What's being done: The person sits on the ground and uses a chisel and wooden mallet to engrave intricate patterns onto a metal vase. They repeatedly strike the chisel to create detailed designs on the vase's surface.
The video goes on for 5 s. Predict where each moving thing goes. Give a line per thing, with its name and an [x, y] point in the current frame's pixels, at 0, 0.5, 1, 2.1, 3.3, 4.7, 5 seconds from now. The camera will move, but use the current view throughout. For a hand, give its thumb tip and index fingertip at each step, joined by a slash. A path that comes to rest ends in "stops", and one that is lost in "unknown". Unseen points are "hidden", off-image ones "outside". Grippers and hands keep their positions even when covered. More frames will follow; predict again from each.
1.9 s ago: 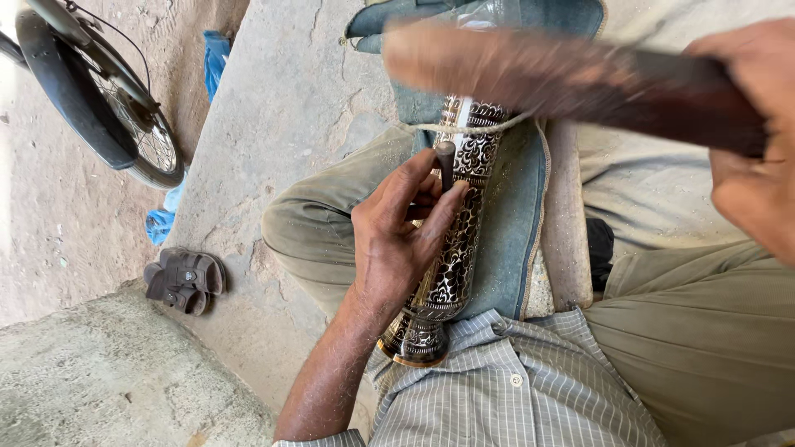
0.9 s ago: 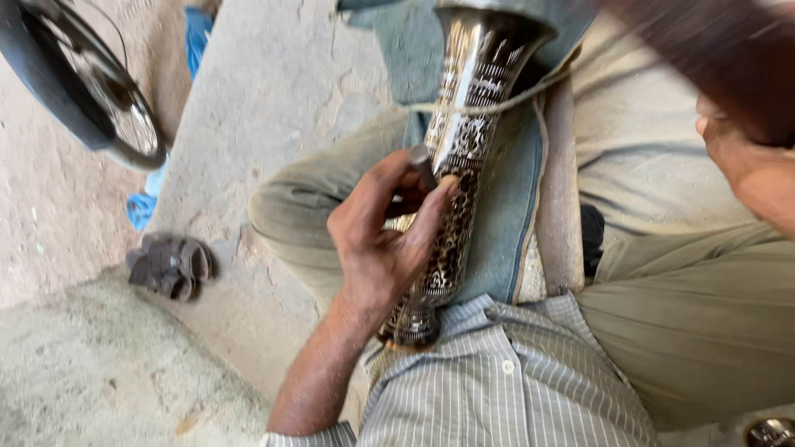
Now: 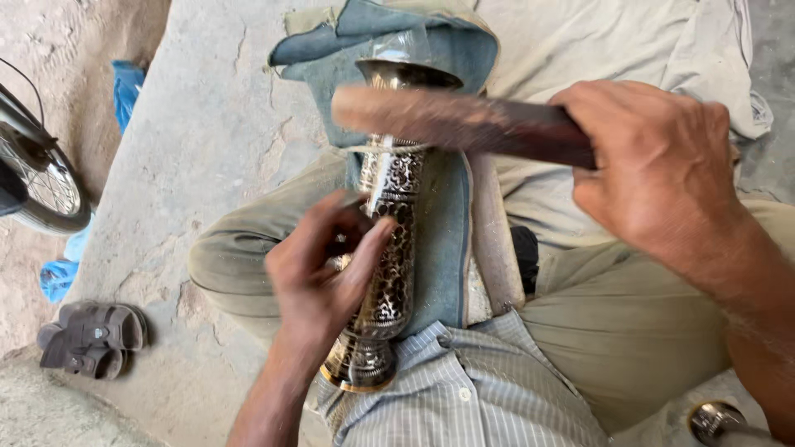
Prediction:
wooden mallet stick: [470, 125] [601, 136] [606, 240] [606, 273] [734, 258] [719, 240] [701, 276]
small metal chisel: [356, 211] [322, 233] [391, 257] [410, 262] [385, 246] [382, 249] [397, 248]
left hand: [387, 225]/[360, 192] [346, 263]/[332, 245] [386, 284]/[401, 236] [392, 287]/[418, 243] [379, 278]/[389, 229] [376, 277]/[386, 229] [383, 283]/[405, 233]
right hand: [599, 171]/[594, 134] [552, 147]/[568, 112] [557, 301]/[559, 269] [618, 331]/[627, 303] [647, 288]/[681, 264] [656, 268]/[687, 247] [654, 269]/[684, 247]

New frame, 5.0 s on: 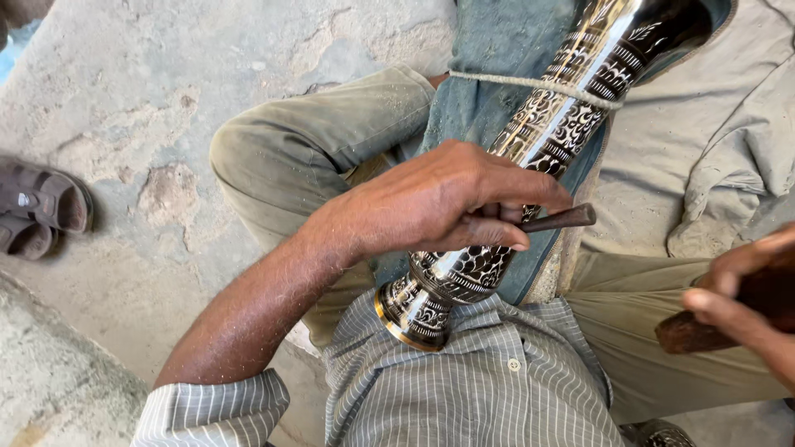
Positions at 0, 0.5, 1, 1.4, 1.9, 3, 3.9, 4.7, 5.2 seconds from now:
wooden mallet stick: [745, 310] [740, 314] [581, 235] [582, 224] [693, 135] [700, 125] [633, 128] [560, 173] [575, 148]
small metal chisel: [556, 220] [557, 220] [402, 143] [475, 192] [528, 212] [495, 197] [490, 198] stops
engraved black metal vase: [532, 155] [532, 155] [521, 173] [529, 171] stops
left hand: [526, 254]/[568, 206] [525, 250]/[563, 211] [416, 152]/[406, 118] [490, 226]/[479, 201] [518, 239]/[524, 195] [504, 227]/[499, 184] [499, 222]/[495, 180] [490, 227]/[489, 192] [494, 225]/[492, 194]
right hand: [702, 293]/[737, 281] [704, 315]/[715, 305] [547, 307]/[548, 276] [548, 288]/[551, 259] [659, 239]/[664, 204] [657, 207]/[641, 173] [645, 218]/[639, 177] [627, 218]/[628, 192] [633, 205]/[639, 185]

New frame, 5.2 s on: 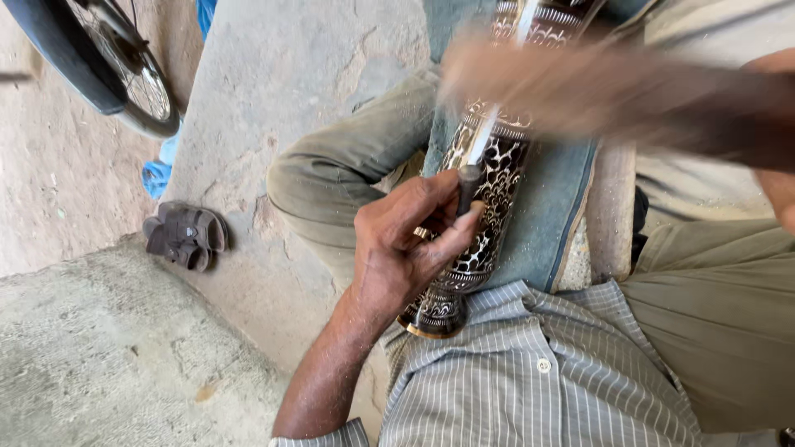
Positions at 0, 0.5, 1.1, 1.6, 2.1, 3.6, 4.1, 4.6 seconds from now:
wooden mallet stick: [627, 97] [638, 97] [651, 98] outside outside outside outside hidden
small metal chisel: [467, 189] [453, 192] [444, 195] [497, 187] [493, 190] hidden hidden [345, 203]
left hand: [479, 211]/[464, 178] [476, 217]/[453, 176] [474, 215]/[452, 175] [490, 229]/[491, 174] [480, 234]/[479, 183] unknown

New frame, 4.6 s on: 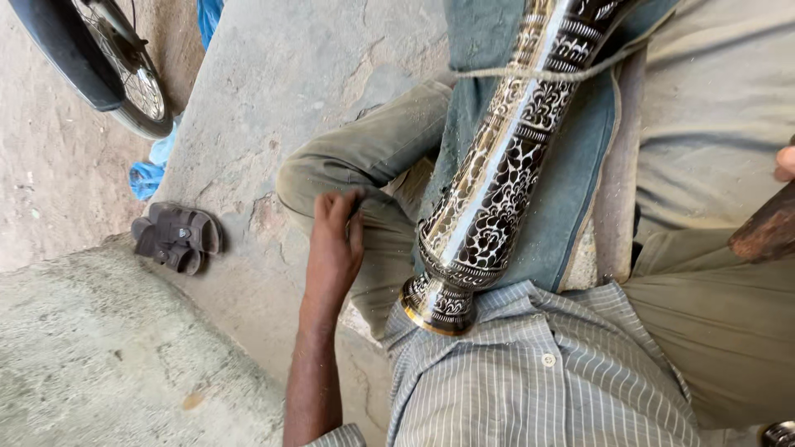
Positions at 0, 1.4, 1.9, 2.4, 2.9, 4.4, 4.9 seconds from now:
wooden mallet stick: hidden outside outside outside outside [716, 107] outside
small metal chisel: [356, 202] [518, 107] [537, 122] [557, 125] [523, 122] [551, 119] [553, 122]
left hand: [354, 208]/[356, 185] [531, 151]/[526, 107] [545, 160]/[542, 109] [552, 159]/[561, 103] [540, 161]/[531, 118] [543, 157]/[551, 103] [545, 158]/[553, 100]

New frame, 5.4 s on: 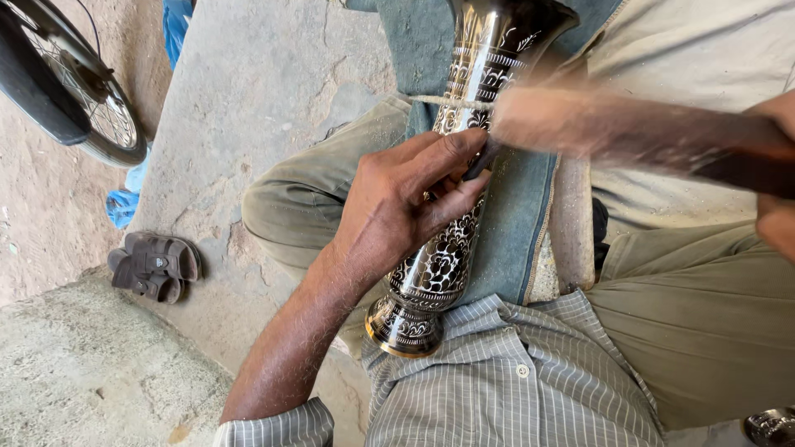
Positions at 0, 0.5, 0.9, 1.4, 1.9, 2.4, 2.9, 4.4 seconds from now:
wooden mallet stick: [646, 134] [782, 98] [785, 187] [626, 156] [581, 220] [778, 237] [676, 51] outside
small metal chisel: [482, 158] [484, 162] [495, 151] [368, 186] [384, 189] [454, 136] [457, 128] [458, 123]
left hand: [483, 186]/[483, 133] [484, 187]/[478, 149] [490, 185]/[485, 142] [397, 201]/[382, 176] [394, 191]/[393, 171] [459, 182]/[457, 122] [460, 177]/[451, 110] [464, 165]/[456, 103]
right hand: [739, 169]/[723, 139] [746, 174]/[725, 136] [726, 154]/[727, 127] [564, 276]/[564, 238] [524, 317]/[530, 288] [691, 253]/[733, 181] outside/[793, 71] [739, 62]/[739, 43]

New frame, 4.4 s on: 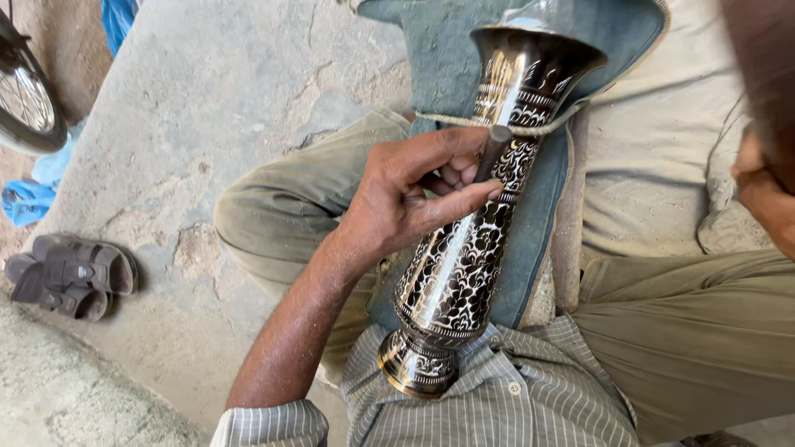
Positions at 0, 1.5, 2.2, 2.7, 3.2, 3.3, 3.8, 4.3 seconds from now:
wooden mallet stick: [764, 75] [638, 136] [772, 208] [793, 81] [664, 115] [771, 93] [690, 101] [669, 127]
small metal chisel: [492, 154] [491, 169] [495, 149] [508, 144] [513, 151] stops
left hand: [492, 195]/[493, 135] [493, 203]/[491, 150] [500, 195]/[500, 134] [506, 198]/[510, 133] [508, 196]/[515, 128] [509, 194]/[517, 126] stops
right hand: [710, 121]/[710, 105] [714, 134]/[720, 117] [726, 181]/[735, 166] [735, 164]/[745, 150] [732, 155]/[744, 142] stops

